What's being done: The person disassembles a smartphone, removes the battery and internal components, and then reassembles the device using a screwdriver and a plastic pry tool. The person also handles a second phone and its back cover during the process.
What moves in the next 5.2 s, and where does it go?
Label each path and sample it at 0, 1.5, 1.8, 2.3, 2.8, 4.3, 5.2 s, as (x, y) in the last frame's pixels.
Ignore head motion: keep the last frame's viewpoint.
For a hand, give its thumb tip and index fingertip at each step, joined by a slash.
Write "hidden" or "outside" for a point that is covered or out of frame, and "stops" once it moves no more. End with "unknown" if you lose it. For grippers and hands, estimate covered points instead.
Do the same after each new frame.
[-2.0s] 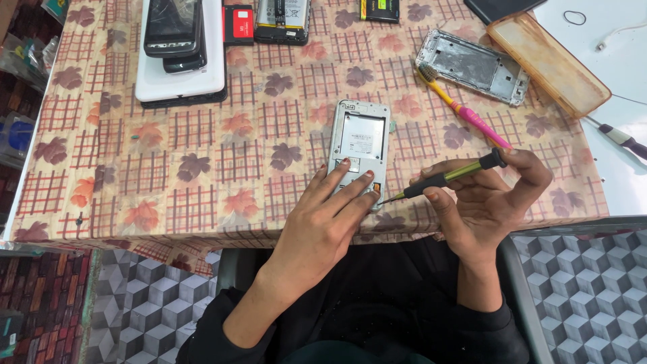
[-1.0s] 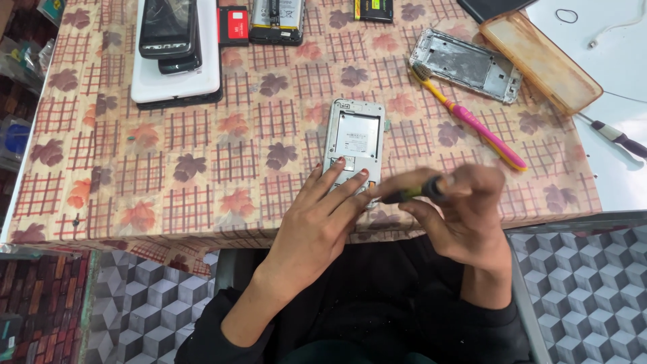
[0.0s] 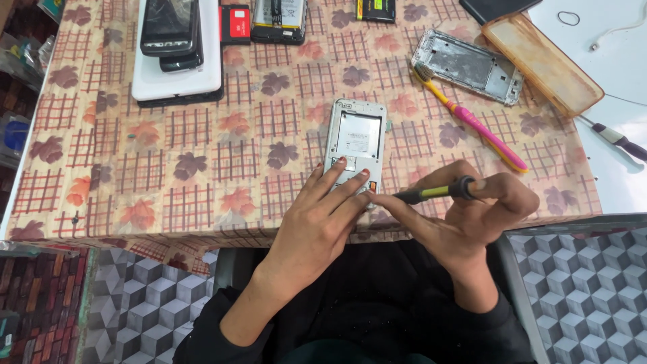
white phone with open back: (355, 153) (355, 153) (349, 168) (342, 188) (250, 180) (138, 148) (138, 148)
green and black screwdriver: (425, 193) (439, 163) (440, 168) (437, 173) (437, 175) (433, 181) (436, 184)
black phone with exposed battery: (279, 10) (279, 10) (279, 10) (279, 10) (279, 10) (279, 10) (286, 37)
left hand: (358, 216)/(369, 194) (372, 220)/(373, 179) (351, 247)/(358, 210) (349, 242)/(343, 197) (246, 226)/(240, 185) (315, 40)/(287, 23) (276, 48)/(283, 47)
right hand: (384, 195)/(476, 166) (436, 158)/(494, 134) (436, 160)/(494, 133) (431, 164)/(488, 137) (431, 166)/(488, 137) (427, 169)/(472, 134) (432, 172)/(475, 137)

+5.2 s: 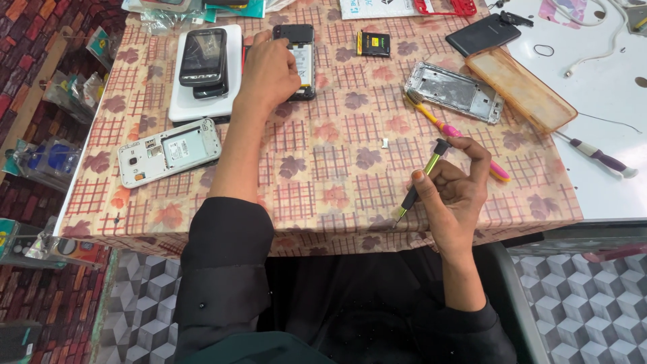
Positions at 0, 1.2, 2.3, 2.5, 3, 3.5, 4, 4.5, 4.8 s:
green and black screwdriver: (422, 182) (421, 183) (423, 183) (437, 168) (459, 190) (445, 187) (442, 185) (440, 186) (427, 180)
black phone with exposed battery: (294, 63) (301, 74) (360, 144) (369, 174) stops
left hand: (287, 75)/(293, 74) (321, 81)/(305, 24) (356, 94)/(352, 81) (374, 113)/(376, 103) (385, 113)/(379, 96) (364, 84)/(356, 77) (337, 84)/(332, 80) stops
right hand: (417, 171)/(452, 141) (416, 173)/(452, 142) (420, 171)/(456, 142) (435, 158)/(476, 131) (457, 183)/(512, 172) (436, 183)/(487, 170) (433, 181)/(485, 168) (429, 183)/(479, 168) (418, 186)/(462, 165)

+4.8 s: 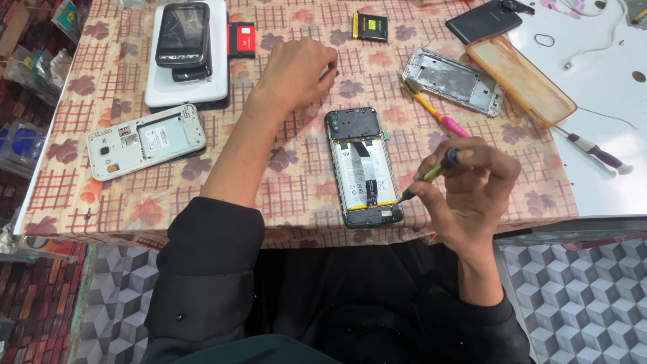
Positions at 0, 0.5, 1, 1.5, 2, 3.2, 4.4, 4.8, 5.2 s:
green and black screwdriver: (426, 179) (418, 200) (432, 189) (436, 189) (440, 185) (479, 221) (462, 113) (456, 118) (462, 115)
left hand: (332, 73)/(325, 69) (345, 83)/(341, 78) (376, 193)/(389, 183) (381, 213)/(388, 201) (383, 211)/(390, 202) (400, 189)/(399, 185) (400, 136)/(408, 128) (346, 100)/(344, 92) (343, 138)/(351, 107)
right hand: (415, 185)/(464, 163) (399, 206)/(441, 187) (416, 199)/(475, 182) (426, 203)/(477, 177) (437, 198)/(489, 172) (453, 217)/(465, 218) (442, 132)/(440, 124) (439, 136)/(439, 126) (448, 131)/(443, 115)

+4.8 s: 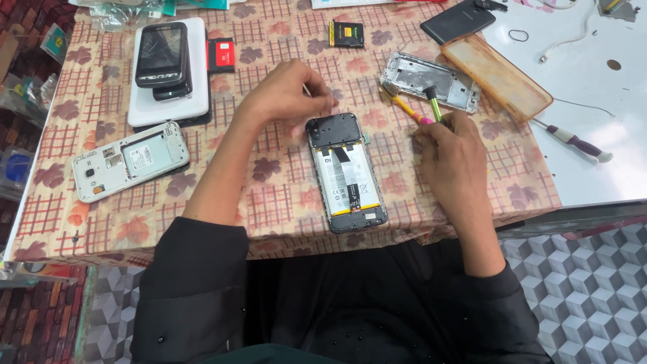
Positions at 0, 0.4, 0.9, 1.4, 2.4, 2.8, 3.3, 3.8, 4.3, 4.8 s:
green and black screwdriver: (438, 119) (443, 116) (459, 111) (446, 118) (446, 138) (449, 138) (446, 139) (443, 141) (439, 139) (444, 142)
black phone with exposed battery: (347, 173) (348, 173) (338, 118) (349, 157) (348, 167) stops
left hand: (330, 107)/(327, 100) (329, 146)/(335, 114) (326, 94)/(320, 68) (366, 127)/(378, 122) (373, 173)/(404, 119) (375, 168)/(400, 127) (373, 170)/(399, 134) (372, 167)/(368, 121) (379, 169)/(349, 129) (380, 166)/(348, 131)
right hand: (423, 137)/(422, 128) (431, 133)/(425, 117) (441, 122)/(510, 89) (426, 131)/(479, 96) (437, 139)/(483, 118) (438, 139)/(483, 121) (435, 142)/(480, 121) (432, 145)/(476, 124) (433, 147)/(466, 119) (442, 153)/(476, 124)

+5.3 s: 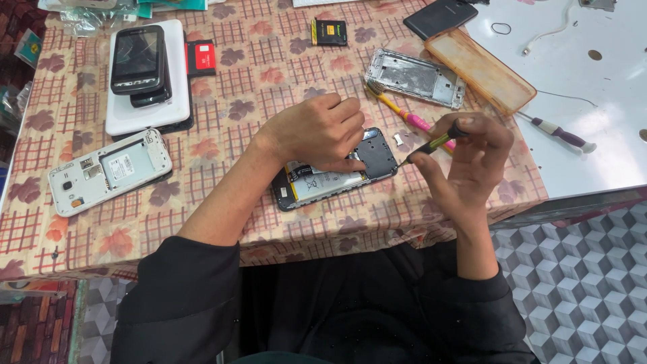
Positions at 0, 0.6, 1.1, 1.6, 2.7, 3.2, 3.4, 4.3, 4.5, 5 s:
green and black screwdriver: (431, 145) (428, 145) (424, 145) (436, 140) (444, 126) (448, 123) (450, 123) (455, 118) (468, 119) (425, 158)
left hand: (367, 167)/(333, 133) (374, 169)/(385, 137) (372, 169)/(384, 136) (375, 178)/(385, 147) (372, 162)/(384, 146) (371, 160)/(382, 144) (374, 158)/(385, 141) (391, 176)/(397, 147) (391, 170)/(399, 133) (354, 169)/(380, 137)
right hand: (420, 146)/(463, 118) (426, 153)/(462, 124) (419, 153)/(460, 120) (418, 147)/(472, 122) (431, 130)/(482, 102) (436, 125)/(487, 98) (436, 125)/(486, 98) (445, 120)/(499, 102) (454, 121)/(520, 111) (405, 166)/(469, 133)

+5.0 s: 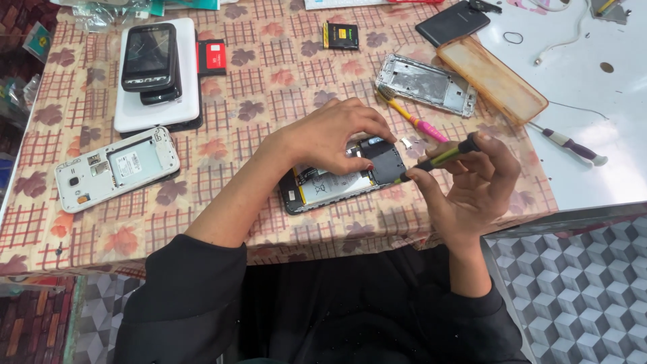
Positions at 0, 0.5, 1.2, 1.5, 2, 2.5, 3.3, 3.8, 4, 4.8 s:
green and black screwdriver: (435, 162) (423, 150) (401, 150) (408, 152) (402, 151) (409, 152) (420, 147) (420, 147) (422, 146) (442, 129)
left hand: (362, 171)/(388, 140) (369, 172)/(387, 135) (365, 168)/(372, 126) (368, 171)/(369, 126) (368, 174)/(381, 129) (363, 170)/(389, 133) (363, 165)/(391, 133) (362, 164)/(390, 139) (360, 162)/(385, 147) (372, 196)/(412, 110)
right hand: (414, 170)/(481, 139) (402, 160)/(461, 124) (376, 161)/(418, 127) (386, 159)/(434, 129) (392, 156)/(425, 122) (396, 164)/(435, 127) (404, 157)/(454, 125) (403, 159)/(452, 127) (407, 154)/(459, 125) (427, 130)/(483, 113)

